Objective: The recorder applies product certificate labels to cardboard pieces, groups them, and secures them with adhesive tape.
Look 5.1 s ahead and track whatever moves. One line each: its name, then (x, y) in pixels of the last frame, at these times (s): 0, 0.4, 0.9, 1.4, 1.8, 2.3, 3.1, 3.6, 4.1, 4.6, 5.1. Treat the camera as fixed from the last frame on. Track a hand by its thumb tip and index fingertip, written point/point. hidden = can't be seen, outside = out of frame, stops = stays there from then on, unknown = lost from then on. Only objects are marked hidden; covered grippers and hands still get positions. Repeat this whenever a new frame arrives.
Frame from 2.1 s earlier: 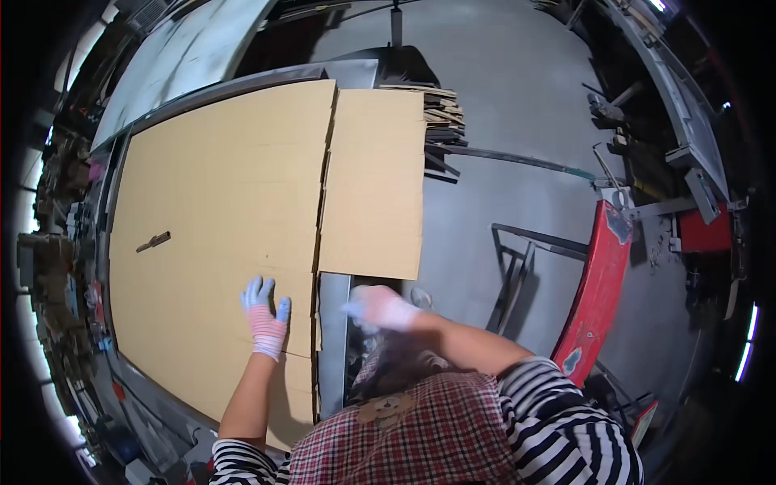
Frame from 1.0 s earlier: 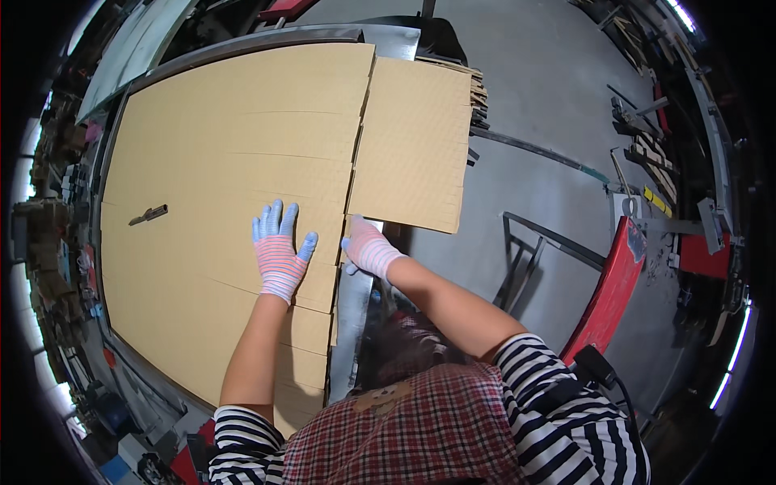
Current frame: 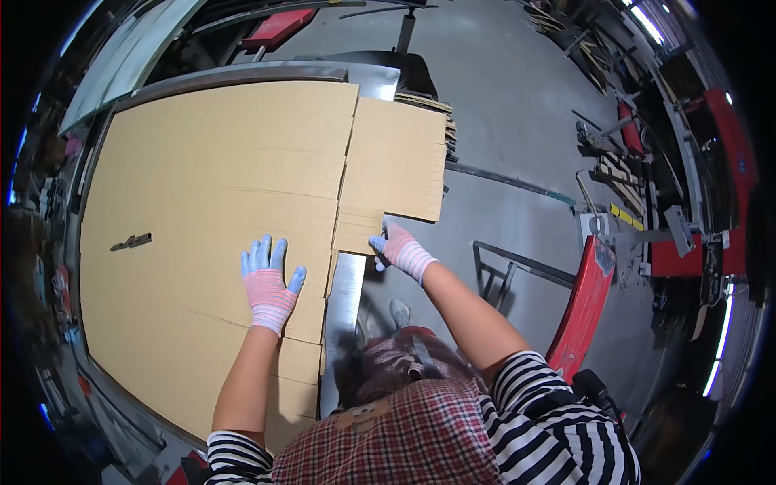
batch of tan cardboard strips: (224, 218) (229, 214) (240, 169) (225, 181) (223, 164) (216, 179) (207, 198) (208, 188) (193, 224) (186, 253) (186, 253)
left hand: (301, 270)/(281, 242) (301, 270)/(280, 242) (296, 200)/(275, 178) (299, 200)/(276, 180) (295, 199)/(276, 179) (307, 149)/(293, 133) (307, 150)/(294, 132) (304, 117)/(296, 104) (304, 116)/(296, 105) (307, 113)/(297, 104) (316, 164)/(288, 137)
right hand: (368, 241)/(377, 234) (330, 235)/(334, 232) (420, 215)/(423, 213) (329, 216)/(333, 216) (437, 200)/(436, 201) (376, 179)/(376, 185) (361, 176)/(356, 173) (430, 141)/(427, 144) (345, 125)/(350, 127) (345, 165)/(348, 169) (380, 210)/(381, 213)

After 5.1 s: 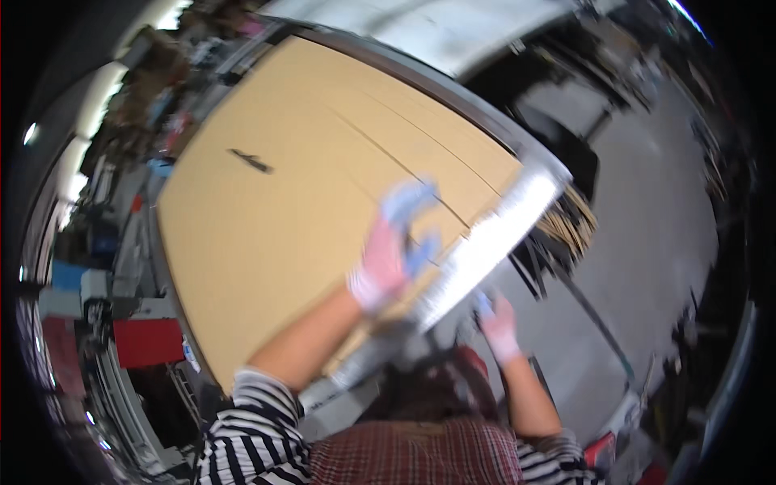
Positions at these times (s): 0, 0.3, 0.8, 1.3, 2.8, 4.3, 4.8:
long gray metal bar: hidden hidden hidden hidden (201, 145) (237, 147) (180, 141)
left hand: (441, 239)/(433, 194) (270, 396)/(277, 360) (204, 417)/(210, 410) (162, 410)/(163, 404) (169, 186)/(174, 184) (227, 162)/(235, 162) (175, 151)/(184, 154)
right hand: (473, 295)/(472, 296) (404, 358)/(405, 361) (345, 341)/(353, 333) (372, 434)/(379, 432) (157, 198)/(162, 194) (194, 184)/(202, 184) (213, 155)/(222, 161)

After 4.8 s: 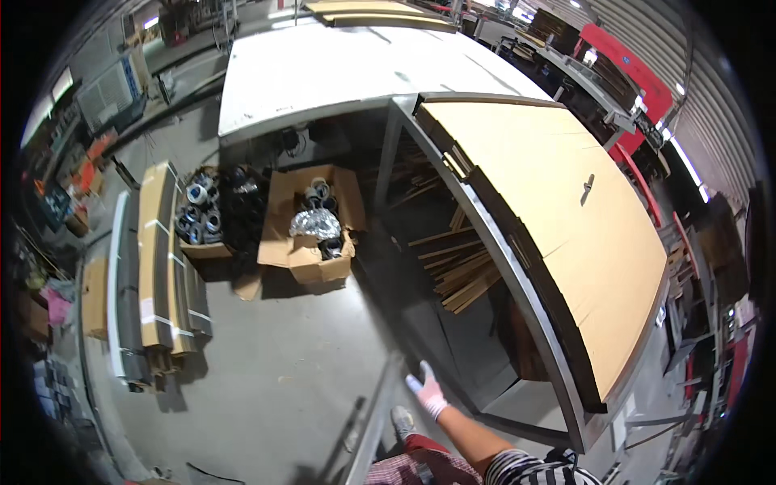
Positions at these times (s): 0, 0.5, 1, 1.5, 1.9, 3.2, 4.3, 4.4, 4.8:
long gray metal bar: (361, 461) outside outside (475, 295) (497, 206) (510, 161) (519, 151) (520, 149) (513, 170)
left hand: outside outside (247, 336)/(228, 304) (357, 101)/(342, 116) (387, 91)/(396, 101) (417, 85)/(421, 94) (440, 96)/(437, 101) (439, 97)/(438, 102) (434, 102)/(431, 108)
right hand: (408, 380)/(424, 364) (560, 390)/(553, 393) outside outside (586, 467)/(579, 458) (597, 418)/(590, 416) (620, 393)/(610, 397) (624, 389)/(613, 394) (621, 404)/(610, 404)

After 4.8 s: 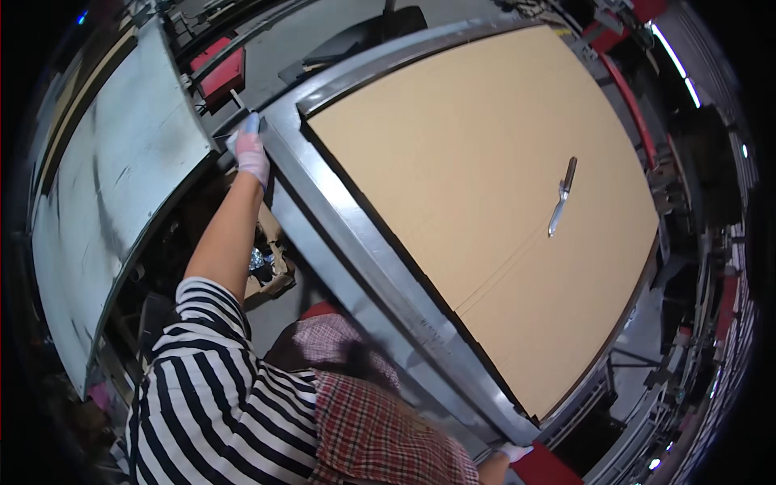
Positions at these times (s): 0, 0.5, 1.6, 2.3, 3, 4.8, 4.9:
long gray metal bar: (373, 303) (368, 296) hidden (376, 339) (366, 312) (395, 245) (395, 238)
left hand: (252, 114)/(259, 113) (235, 138)/(237, 138) (313, 96)/(306, 86) (199, 87)/(220, 90) (220, 91)/(238, 92) (272, 56)/(287, 57) (276, 53)/(290, 56)

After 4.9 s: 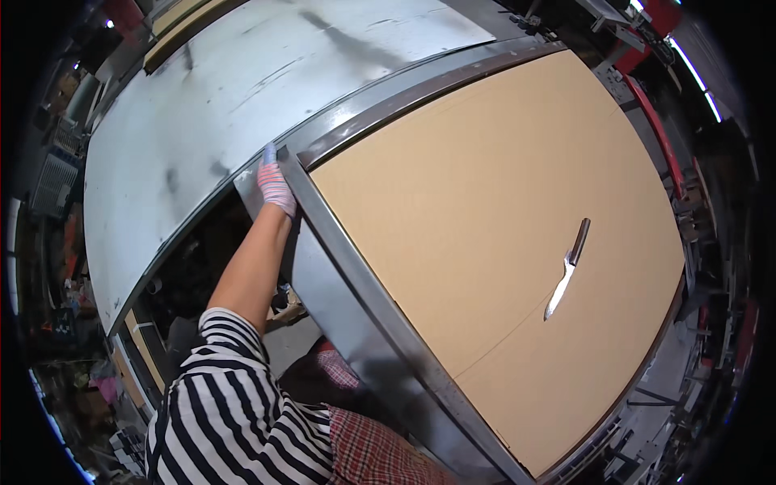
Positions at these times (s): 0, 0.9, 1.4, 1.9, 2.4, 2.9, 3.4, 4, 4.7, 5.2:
long gray metal bar: (382, 325) (332, 369) (297, 462) (306, 483) (369, 426) (405, 394) (459, 456) (455, 443) (423, 425) (417, 384)
left hand: (268, 145)/(283, 145) (204, 193)/(217, 188) (167, 302)/(179, 294) (167, 288)/(184, 277) (217, 188)/(233, 182) (438, 349)/(457, 328) (484, 414)/(507, 403) (440, 434)/(463, 420) (247, 202)/(242, 186) (260, 145)/(279, 145)

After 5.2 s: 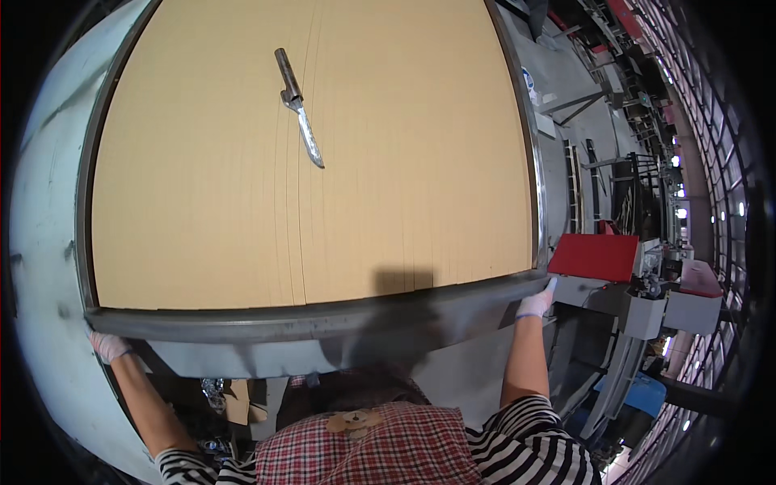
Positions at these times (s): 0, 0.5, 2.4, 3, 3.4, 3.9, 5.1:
roll of clear adhesive tape: (527, 80) (527, 80) (527, 80) (527, 80) (522, 79) (514, 69) (506, 48)
stack of white certificate labels: (531, 90) (531, 90) (531, 90) (531, 90) (531, 90) (531, 90) (546, 67)
left hand: (82, 310)/(90, 292) (88, 303)/(90, 295) (510, 350)/(503, 344) (587, 217)/(580, 214) (531, 96)/(525, 92) (526, 83)/(522, 77) (548, 73)/(534, 76)
right hand: (554, 274)/(543, 266) (553, 277)/(536, 262) (526, 369)/(524, 362) (569, 276)/(566, 275) (574, 211)/(570, 209) (571, 117)/(568, 116) outside

